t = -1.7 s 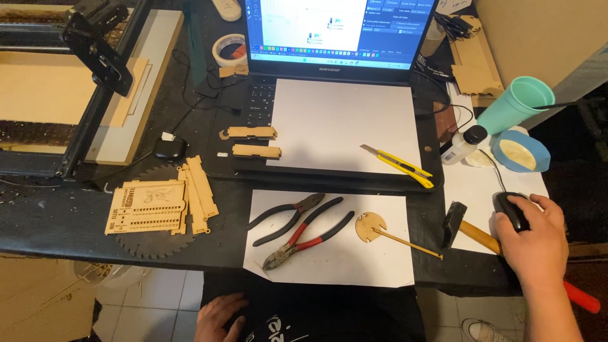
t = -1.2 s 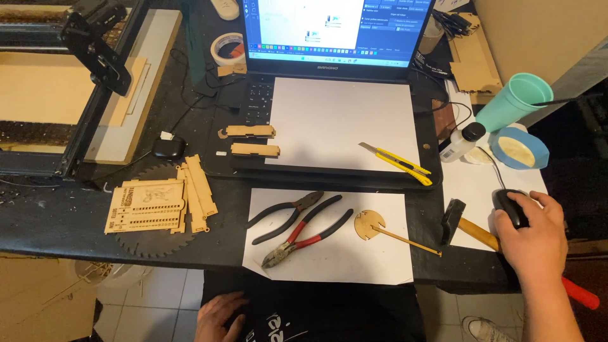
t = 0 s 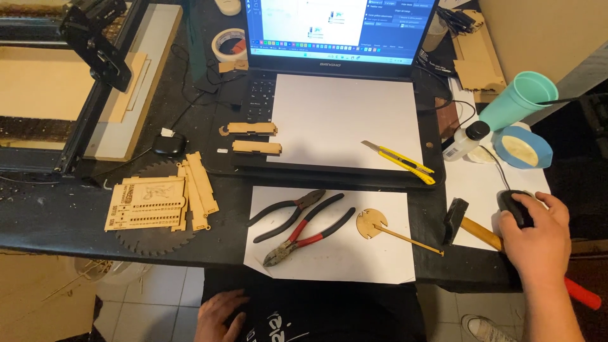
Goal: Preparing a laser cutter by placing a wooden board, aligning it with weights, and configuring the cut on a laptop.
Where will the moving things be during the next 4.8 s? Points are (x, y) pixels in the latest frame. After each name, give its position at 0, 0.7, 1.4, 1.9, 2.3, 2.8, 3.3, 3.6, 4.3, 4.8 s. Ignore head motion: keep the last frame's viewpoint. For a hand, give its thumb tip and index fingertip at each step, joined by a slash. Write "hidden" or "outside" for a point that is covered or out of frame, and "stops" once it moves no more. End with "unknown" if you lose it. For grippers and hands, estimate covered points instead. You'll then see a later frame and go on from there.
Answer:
right hand: (508, 217)/(514, 199) (505, 215)/(513, 198) (505, 214)/(511, 197) (504, 211)/(513, 194) (504, 211)/(512, 195) (504, 211)/(512, 195) (504, 211)/(512, 195) (504, 212)/(512, 195) (444, 184)/(449, 162) (504, 219)/(512, 195)

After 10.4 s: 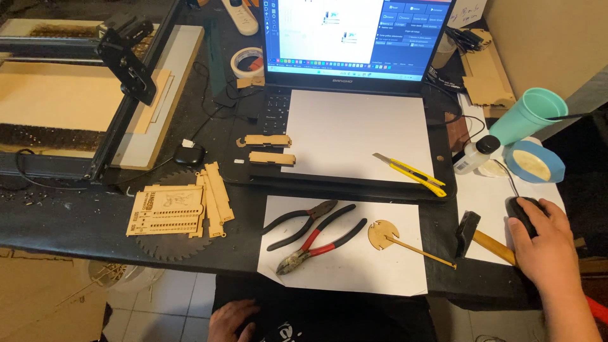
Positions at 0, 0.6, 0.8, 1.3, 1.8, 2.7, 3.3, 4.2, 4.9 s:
right hand: (514, 223)/(521, 202) (511, 223)/(533, 202) (513, 222)/(533, 201) (511, 221)/(536, 204) (510, 222)/(539, 204) (511, 222)/(533, 201) (518, 225)/(524, 207) stops

